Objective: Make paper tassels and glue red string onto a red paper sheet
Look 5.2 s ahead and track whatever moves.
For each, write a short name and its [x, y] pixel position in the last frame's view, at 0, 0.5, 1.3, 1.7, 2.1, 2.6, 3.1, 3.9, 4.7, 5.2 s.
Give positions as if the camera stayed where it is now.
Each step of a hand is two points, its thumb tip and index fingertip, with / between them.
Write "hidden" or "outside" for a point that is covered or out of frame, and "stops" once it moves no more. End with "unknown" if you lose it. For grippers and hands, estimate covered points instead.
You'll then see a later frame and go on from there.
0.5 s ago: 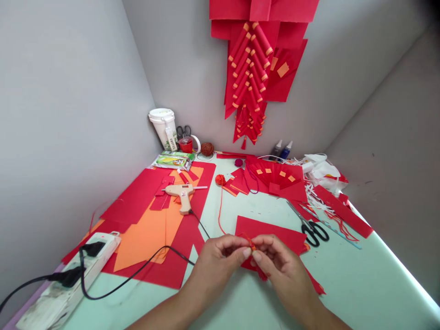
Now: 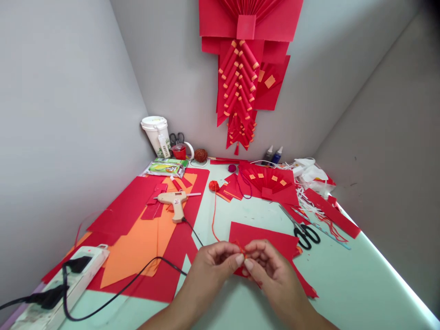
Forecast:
red paper tassel with orange band: [246, 261] [247, 262] [246, 262] [244, 264] [244, 265] [235, 251] [249, 260] [250, 270] [240, 247] [246, 249]
left hand: [248, 255]/[244, 258] [248, 254]/[245, 252] [251, 257]/[247, 256] [248, 257]/[243, 260] [249, 258]/[245, 264] [226, 236]/[227, 239] [243, 250]/[244, 247] [249, 255]/[245, 254] [232, 239]/[228, 239] [241, 249]/[237, 247]
right hand: [246, 257]/[245, 254] [246, 259]/[247, 259] [244, 262]/[244, 264] [242, 265]/[243, 266] [242, 264]/[242, 268] [259, 247]/[256, 243] [243, 272]/[245, 259] [246, 265]/[247, 265] [250, 266]/[253, 240] [255, 255]/[256, 246]

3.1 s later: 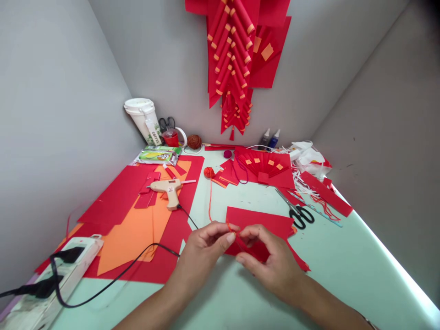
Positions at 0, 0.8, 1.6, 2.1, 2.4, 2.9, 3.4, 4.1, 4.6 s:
red paper tassel with orange band: [243, 242] [244, 252] [235, 230] [241, 232] [239, 237] [249, 286] [239, 267] [248, 233] [247, 242]
left hand: [238, 233]/[239, 230] [243, 238]/[240, 237] [226, 224]/[222, 223] [235, 233]/[232, 231] [232, 230]/[230, 228] [254, 276]/[252, 256] [240, 270]/[241, 261] [240, 237]/[236, 243] [235, 236]/[230, 241]
right hand: [238, 254]/[240, 242] [240, 248]/[241, 247] [244, 248]/[248, 223] [250, 238]/[250, 229] [249, 248]/[251, 246] [249, 250]/[239, 231] [232, 266]/[237, 262] [263, 218]/[261, 221] [258, 224]/[253, 227]

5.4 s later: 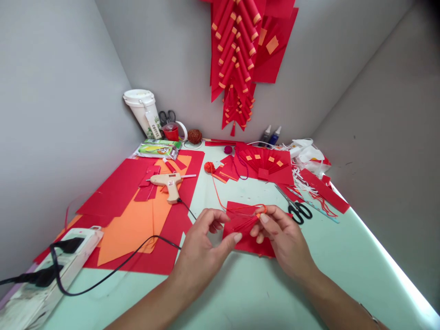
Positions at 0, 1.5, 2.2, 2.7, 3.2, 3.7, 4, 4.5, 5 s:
red paper tassel with orange band: [246, 224] [246, 234] [248, 234] [246, 234] [246, 233] [246, 233] [253, 252] [252, 250] [270, 272]
ball of red string: [209, 168] [209, 168] [209, 168] [209, 168] [209, 168] [209, 168] [209, 168] [214, 179] [215, 178]
left hand: [238, 232]/[229, 225] [247, 246]/[241, 244] [250, 251]/[240, 246] [247, 246]/[235, 248] [248, 252]/[239, 242] [241, 236]/[237, 235] [236, 242]/[251, 226] [217, 211]/[217, 216] [220, 213]/[218, 200]
right hand: [262, 215]/[257, 218] [254, 222]/[254, 226] [256, 218]/[258, 227] [255, 224]/[253, 224] [258, 222]/[256, 223] [259, 222]/[255, 224] [259, 228]/[254, 231] [252, 232]/[247, 233] [261, 246]/[251, 244]

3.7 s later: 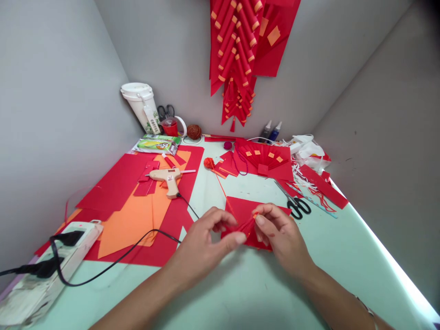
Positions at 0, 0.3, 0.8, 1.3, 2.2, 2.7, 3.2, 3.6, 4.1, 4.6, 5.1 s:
red paper tassel with orange band: [245, 226] [251, 245] [250, 243] [268, 263] [269, 262] [270, 236] [245, 237] [244, 237] stops
ball of red string: [208, 163] [208, 163] [213, 173] stops
left hand: [239, 229]/[235, 228] [234, 235]/[249, 220] [216, 205]/[216, 210] [218, 207]/[217, 194] [222, 215]/[232, 205] [212, 208]/[219, 199] [240, 240]/[244, 249] [235, 237]/[238, 244] [232, 234]/[236, 234] [236, 234]/[243, 239] [238, 234]/[239, 243]
right hand: [257, 216]/[254, 218] [258, 221]/[252, 225] [250, 226]/[245, 226] [259, 239]/[249, 237] [258, 239]/[245, 234] [270, 216]/[258, 192] [251, 223]/[247, 200] [249, 226]/[245, 202] [251, 221]/[247, 205] [252, 218]/[248, 213] [248, 220]/[246, 218]

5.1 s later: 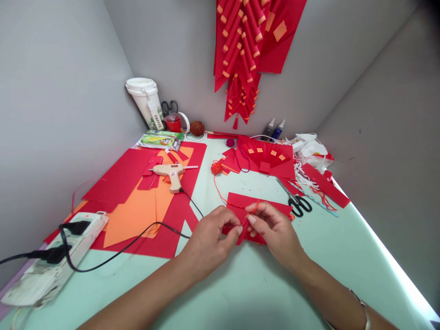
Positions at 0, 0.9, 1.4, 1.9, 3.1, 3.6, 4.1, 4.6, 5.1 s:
red paper tassel with orange band: [243, 228] [245, 229] [243, 231] [245, 224] [248, 209] [248, 209] [247, 210] [246, 217] [246, 215]
left hand: [239, 228]/[239, 237] [243, 231]/[240, 239] [241, 229]/[238, 235] [242, 231]/[237, 235] [242, 228]/[244, 212] [241, 229]/[244, 211] [245, 237]/[244, 235] [246, 240]/[248, 241] [247, 242]/[251, 240]
right hand: [248, 215]/[246, 213] [248, 217]/[247, 217] [249, 217]/[248, 217] [252, 213]/[251, 212] [262, 200]/[261, 203] [262, 199]/[261, 203] [258, 202]/[257, 206] stops

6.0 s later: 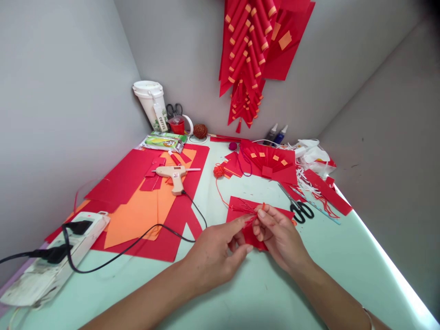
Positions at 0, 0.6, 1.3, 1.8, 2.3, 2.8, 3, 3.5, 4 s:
red paper tassel with orange band: [248, 218] [249, 220] [247, 219] [248, 222] [249, 220] [242, 223] [243, 225] [244, 218] [245, 214]
left hand: [250, 248]/[252, 248] [249, 248]/[250, 244] [238, 223]/[238, 220] [235, 223]/[239, 227] [238, 228]/[242, 230] [250, 235]/[248, 215] [246, 233]/[248, 224] [241, 225]/[234, 212] [234, 219]/[228, 219]

